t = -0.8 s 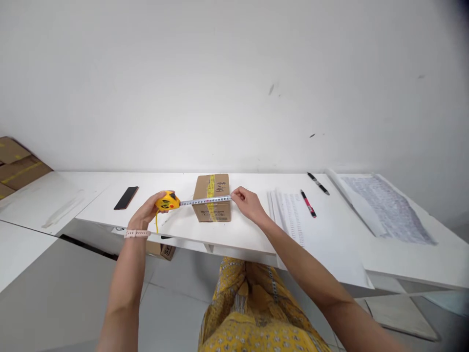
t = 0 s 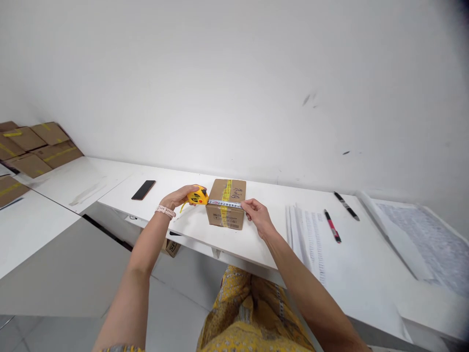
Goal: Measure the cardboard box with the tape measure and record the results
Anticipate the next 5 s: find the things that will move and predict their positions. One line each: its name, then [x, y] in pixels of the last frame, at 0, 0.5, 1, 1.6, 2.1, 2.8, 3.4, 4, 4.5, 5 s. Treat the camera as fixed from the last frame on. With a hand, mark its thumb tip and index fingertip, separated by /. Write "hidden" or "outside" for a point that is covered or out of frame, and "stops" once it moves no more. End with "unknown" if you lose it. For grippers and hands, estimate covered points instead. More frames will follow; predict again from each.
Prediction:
yellow tape measure: [198, 197] [195, 197] [197, 211] [196, 228] [199, 232] [229, 255] [236, 257] [233, 263] [206, 275] [266, 283]
small cardboard box with yellow tape: [226, 203] [226, 203] [226, 203] [226, 203] [232, 215] [237, 216] [237, 214] [239, 214] [225, 207] [224, 203]
left hand: [200, 189]/[206, 191] [190, 176]/[193, 175] [200, 203]/[203, 192] [196, 223]/[198, 218] [200, 227]/[204, 219] [232, 249]/[235, 237] [242, 261]/[238, 240] [237, 265]/[238, 247] [201, 280]/[212, 252] [274, 293]/[263, 245]
right hand: [241, 202]/[243, 207] [241, 204]/[241, 204] [247, 202]/[249, 207] [249, 196]/[249, 189] [250, 206]/[250, 196] [253, 196]/[246, 193] [255, 196]/[239, 190] [256, 194]/[241, 189] [234, 224]/[224, 218] [296, 252]/[277, 248]

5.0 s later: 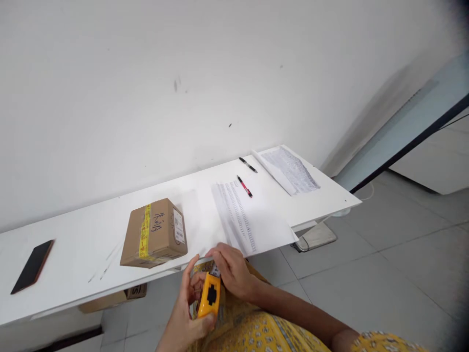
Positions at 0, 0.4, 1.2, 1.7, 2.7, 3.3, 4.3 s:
yellow tape measure: [210, 297] [204, 216] [199, 201] stops
red and black pen: [245, 186] [245, 186] [242, 173] [255, 176] [250, 176] stops
left hand: [213, 310]/[197, 257] [213, 223]/[194, 196] [247, 203]/[243, 189] [249, 214]/[241, 193] stops
right hand: [216, 253]/[204, 258] [249, 177]/[248, 179] [237, 166]/[240, 168] [237, 177]/[241, 180] [239, 182]/[245, 184] stops

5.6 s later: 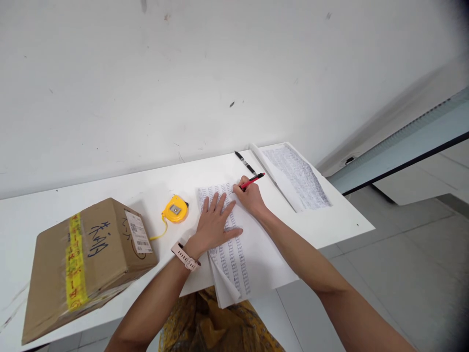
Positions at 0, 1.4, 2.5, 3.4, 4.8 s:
yellow tape measure: [175, 209] [175, 209] outside outside outside
red and black pen: [251, 181] [247, 192] [238, 207] stops
left hand: [241, 230]/[234, 202] [241, 231]/[234, 204] outside/[85, 335] outside unknown
right hand: [235, 188]/[243, 191] [241, 185]/[235, 181] [113, 335]/[131, 333] [67, 230]/[83, 229] [83, 259]/[90, 255]

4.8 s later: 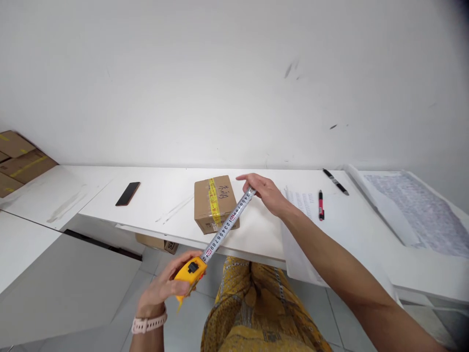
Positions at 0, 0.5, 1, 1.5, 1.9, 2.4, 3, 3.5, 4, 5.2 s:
yellow tape measure: [191, 274] [163, 219] [176, 214] [182, 215] [183, 216] [183, 218] [180, 219] [181, 222] [186, 259] [218, 258]
small cardboard box with yellow tape: [216, 203] [216, 203] [214, 205] [217, 205] [217, 205] [217, 205] [216, 206] [216, 206] [216, 206] [228, 215]
left hand: [188, 287]/[203, 256] [159, 215]/[174, 206] [173, 209]/[188, 204] [180, 215]/[194, 204] [180, 216]/[195, 207] [180, 217]/[196, 208] [179, 217]/[191, 209] [181, 224]/[193, 211] [181, 261]/[196, 242] [218, 252]/[221, 239]
right hand: [249, 176]/[237, 182] [235, 197]/[233, 200] [230, 201]/[231, 191] [233, 202]/[233, 195] [232, 202]/[233, 196] [233, 200]/[233, 196] [233, 202]/[234, 197] [235, 201]/[239, 207] [236, 206]/[236, 209] [242, 197]/[234, 186]

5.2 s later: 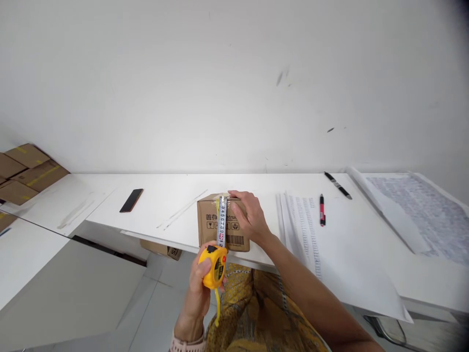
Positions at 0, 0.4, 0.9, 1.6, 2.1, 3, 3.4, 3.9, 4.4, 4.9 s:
yellow tape measure: [213, 266] [220, 270] [222, 274] [212, 290] [211, 295] [321, 218] [309, 223] [301, 221] stops
small cardboard box with yellow tape: [224, 222] [223, 222] [224, 221] [224, 221] [217, 204] stops
red and black pen: [322, 210] [322, 210] [322, 210] [322, 210] [322, 210] [322, 210] [325, 200] [346, 192] [345, 198] [343, 197]
left hand: [211, 259]/[216, 246] [221, 266]/[220, 249] [225, 276]/[225, 255] [205, 297]/[218, 265] [206, 308]/[216, 269] [332, 235]/[320, 197] [310, 233]/[316, 214] [319, 218]/[316, 209] stops
right hand: [235, 205]/[228, 194] [234, 206]/[219, 198] [235, 201]/[222, 195] [238, 212]/[230, 200] [251, 225]/[243, 210] [350, 191]/[348, 195] [328, 192]/[320, 190] [334, 183]/[327, 191] [321, 192]/[328, 197] [321, 195]/[330, 200]

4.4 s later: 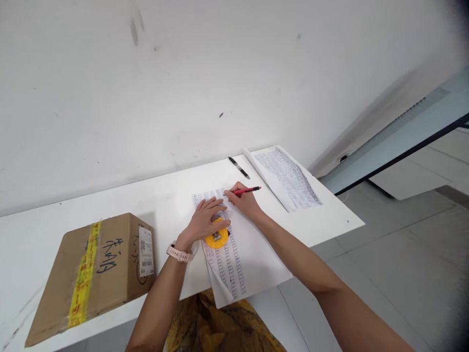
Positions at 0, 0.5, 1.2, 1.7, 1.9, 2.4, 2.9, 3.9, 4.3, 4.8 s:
red and black pen: [245, 191] [243, 190] [243, 190] [244, 190] [243, 190] [243, 190] [244, 189] [246, 189] [234, 201] [234, 200]
left hand: [230, 222]/[228, 210] [230, 221]/[228, 211] [229, 221]/[228, 210] [230, 222]/[228, 210] [230, 222]/[228, 210] [230, 222]/[228, 211] [231, 223]/[228, 211] [231, 222]/[228, 210] [229, 221]/[228, 209] [229, 251]/[219, 225]
right hand: [227, 192]/[233, 196] [228, 194]/[235, 198] [228, 196]/[235, 198] [228, 195]/[236, 198] [228, 195]/[235, 198] [229, 195]/[236, 198] [230, 194]/[237, 198] [231, 192]/[239, 196] [241, 191]/[228, 187] [242, 186]/[234, 180]

